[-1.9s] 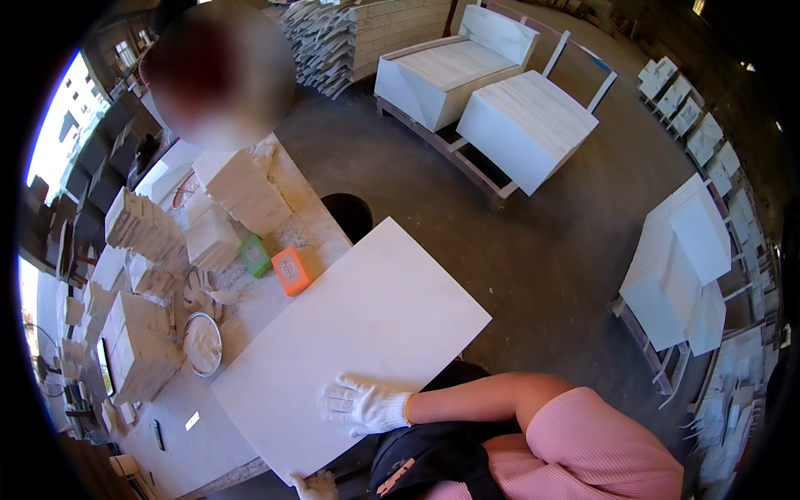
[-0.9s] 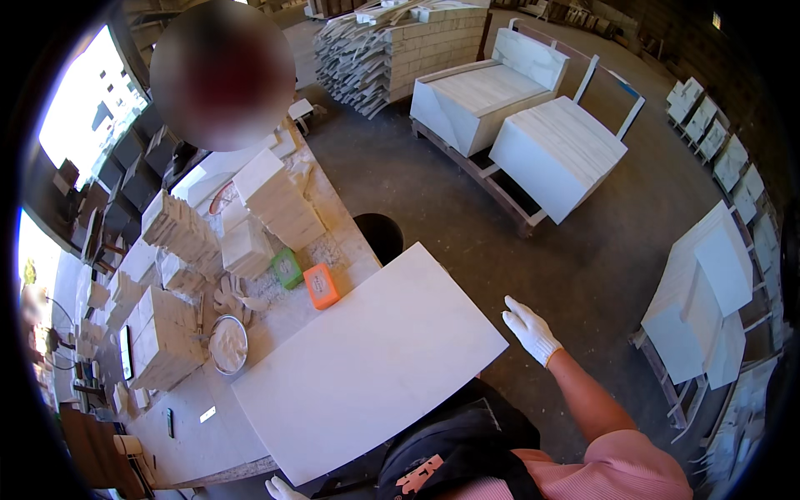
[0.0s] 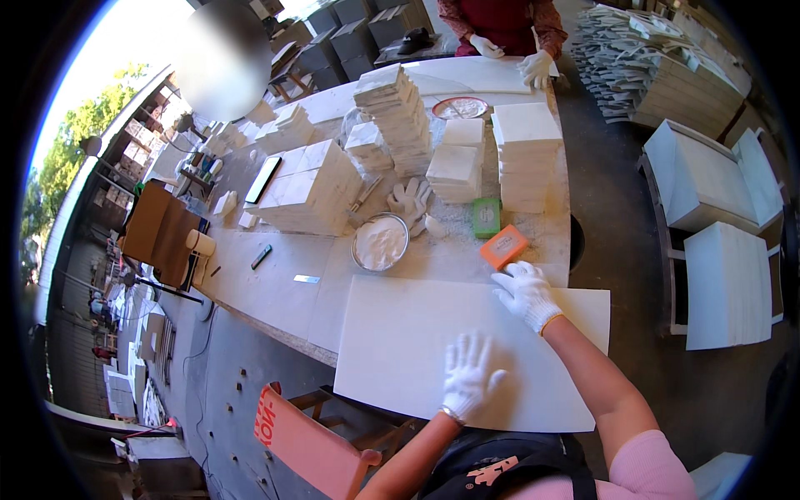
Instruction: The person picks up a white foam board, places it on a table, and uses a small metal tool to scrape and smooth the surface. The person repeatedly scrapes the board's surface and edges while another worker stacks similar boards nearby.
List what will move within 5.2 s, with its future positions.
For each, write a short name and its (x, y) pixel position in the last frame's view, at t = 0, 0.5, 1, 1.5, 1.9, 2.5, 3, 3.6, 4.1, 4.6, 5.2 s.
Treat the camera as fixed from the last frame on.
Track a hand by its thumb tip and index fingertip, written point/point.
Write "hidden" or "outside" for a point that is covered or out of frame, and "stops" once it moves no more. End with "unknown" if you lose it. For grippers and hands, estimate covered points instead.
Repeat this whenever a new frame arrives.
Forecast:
large white rectangular slab: (469, 355) (478, 355) (478, 357) (435, 344) (429, 344) (431, 352) stops
wooden chair with orange backrest: (310, 444) (310, 444) (310, 444) hidden hidden hidden (288, 427) (282, 434) (275, 422) hidden hidden
left hand: (503, 372)/(487, 338) (348, 317)/(326, 307) (338, 377)/(351, 387) (295, 356)/(307, 368) (289, 372)/(301, 380) (305, 381)/(309, 387) (286, 389)/(285, 388) (272, 395)/(269, 399) (266, 389)/(279, 398) (288, 354)/(295, 361) (293, 338)/(300, 343)
right hand: (500, 293)/(499, 278) (606, 367)/(621, 347) (608, 377)/(614, 376) (442, 359)/(448, 351) (526, 414)/(530, 409) (489, 477)/(492, 476) (448, 488)/(450, 492) outside outside (405, 488)/(397, 498) (428, 486)/(416, 498)

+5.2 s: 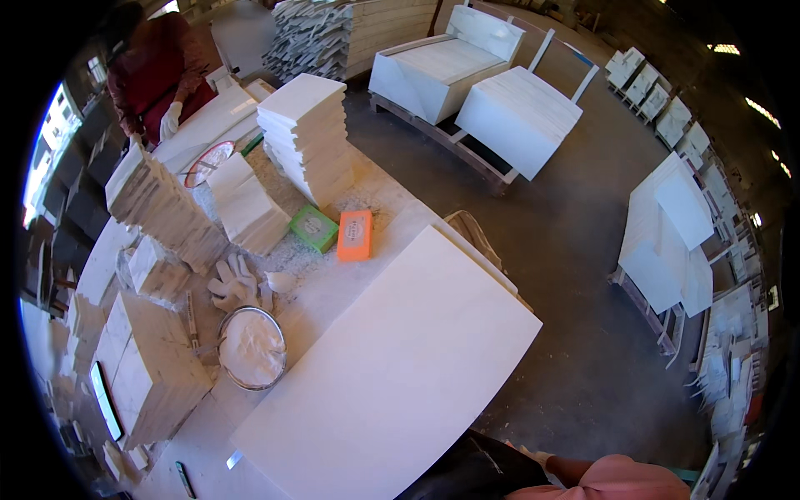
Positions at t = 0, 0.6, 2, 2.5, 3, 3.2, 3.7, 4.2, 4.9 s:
large white rectangular slab: (390, 372) (390, 372) (313, 421) stops
flat metal scraper blade: (278, 355) (278, 355) (278, 355) (278, 355) (278, 355) (278, 355) (272, 344) (283, 331) (280, 339)
left hand: outside outside outside (253, 466)/(222, 456) (264, 449)/(231, 439) stops
right hand: (520, 450)/(526, 464) (562, 304)/(554, 297) (453, 393)/(452, 359) (379, 448)/(356, 423) (374, 336)/(373, 297) (397, 338)/(399, 301) (275, 356)/(278, 334) (291, 328)/(287, 319) (291, 334)/(287, 328)

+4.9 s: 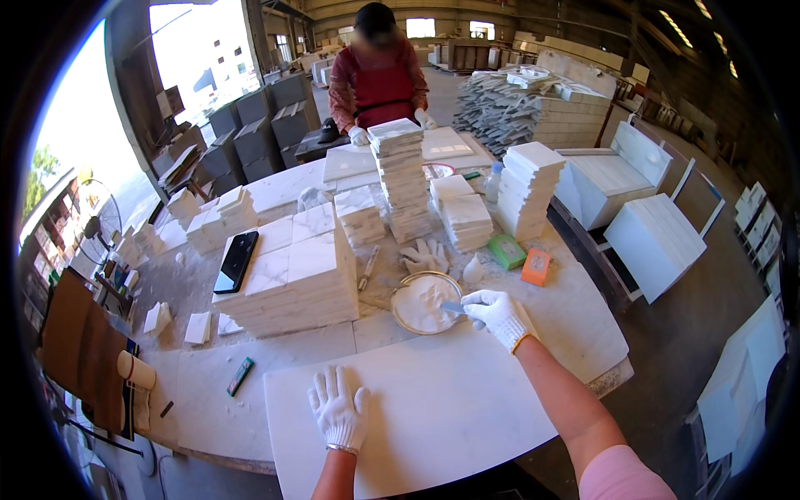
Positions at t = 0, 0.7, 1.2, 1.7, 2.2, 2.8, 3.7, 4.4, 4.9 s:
flat metal scraper blade: (455, 307) (490, 304) (532, 315) (522, 317) (524, 316) (515, 313) (515, 319) (519, 323) (501, 307)
right hand: (467, 307)/(463, 303) (506, 306)/(502, 303) (543, 319)/(540, 314) (530, 319)/(528, 314) (535, 317)/(531, 313) (526, 324)/(523, 316) (528, 330)/(523, 323) (532, 334)/(527, 327) (507, 318)/(502, 305)

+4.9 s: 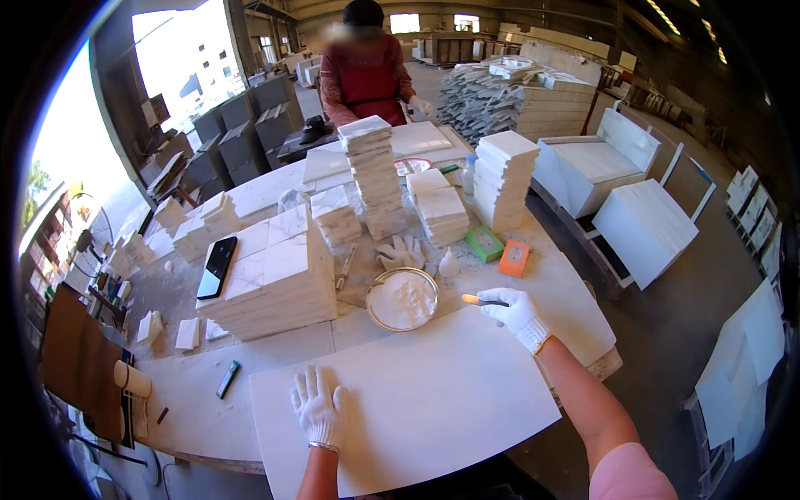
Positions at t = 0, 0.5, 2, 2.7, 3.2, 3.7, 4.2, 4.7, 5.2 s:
flat metal scraper blade: (479, 300) (442, 304) (554, 372) (531, 357) (524, 358) (534, 365) (524, 359) (536, 367) (483, 323)
right hand: (485, 311)/(480, 299) (449, 308)/(446, 301) (562, 384)/(559, 368) (543, 369)/(539, 357) (537, 367)/(531, 358) (550, 374)/(544, 367) (540, 367)/(533, 358) (550, 375)/(545, 365) (492, 333)/(486, 321)

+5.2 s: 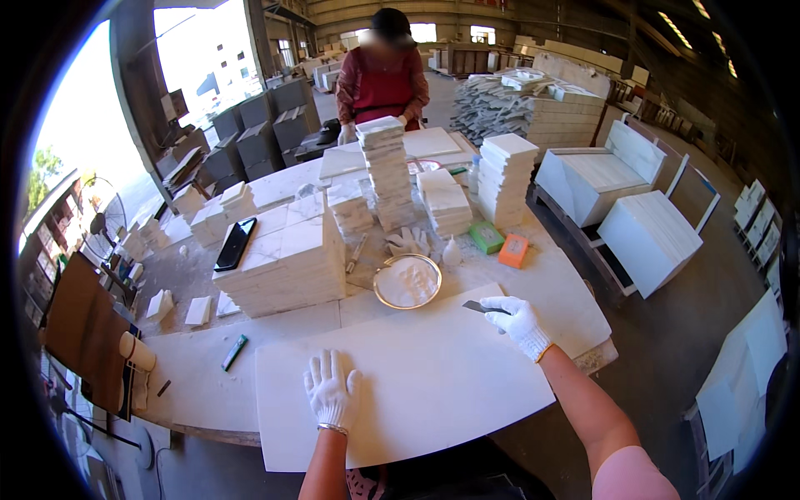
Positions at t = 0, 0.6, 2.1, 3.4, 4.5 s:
flat metal scraper blade: (480, 307) (440, 293) (546, 375) (546, 375) (450, 398)
right hand: (488, 317)/(482, 306) (446, 300)/(440, 292) (558, 387)/(554, 372) (558, 385)/(555, 374) (474, 409)/(474, 374)

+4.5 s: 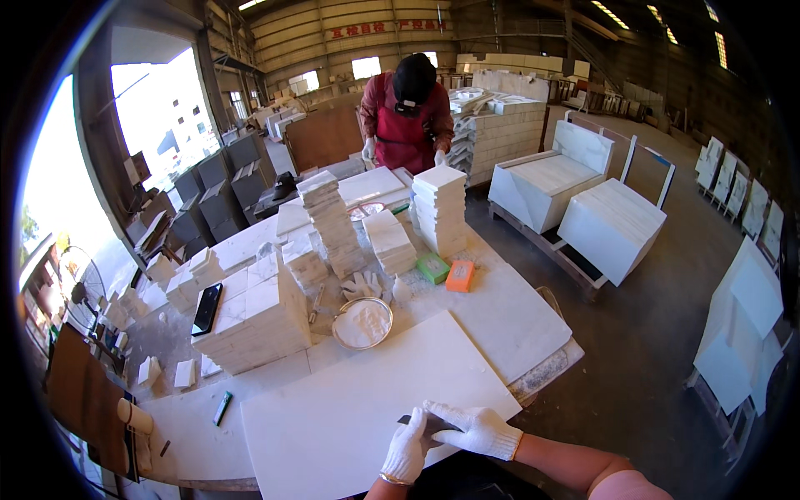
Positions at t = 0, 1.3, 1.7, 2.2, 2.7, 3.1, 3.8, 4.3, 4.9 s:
flat metal scraper blade: (418, 422) (360, 403) stops
small white glue bottle: (401, 290) (521, 358) (528, 386) (528, 389) (527, 388) (526, 388) (524, 386) (508, 367) (504, 366)
left hand: (414, 409)/(438, 410) (353, 390)/(375, 393) stops
right hand: (441, 430)/(434, 398) (522, 370)/(518, 351) (530, 394)/(529, 380) (529, 398)/(527, 384) (529, 397)/(525, 385) (530, 396)/(525, 384) (525, 394)/(520, 383) (506, 373)/(507, 364) (504, 373)/(504, 364)

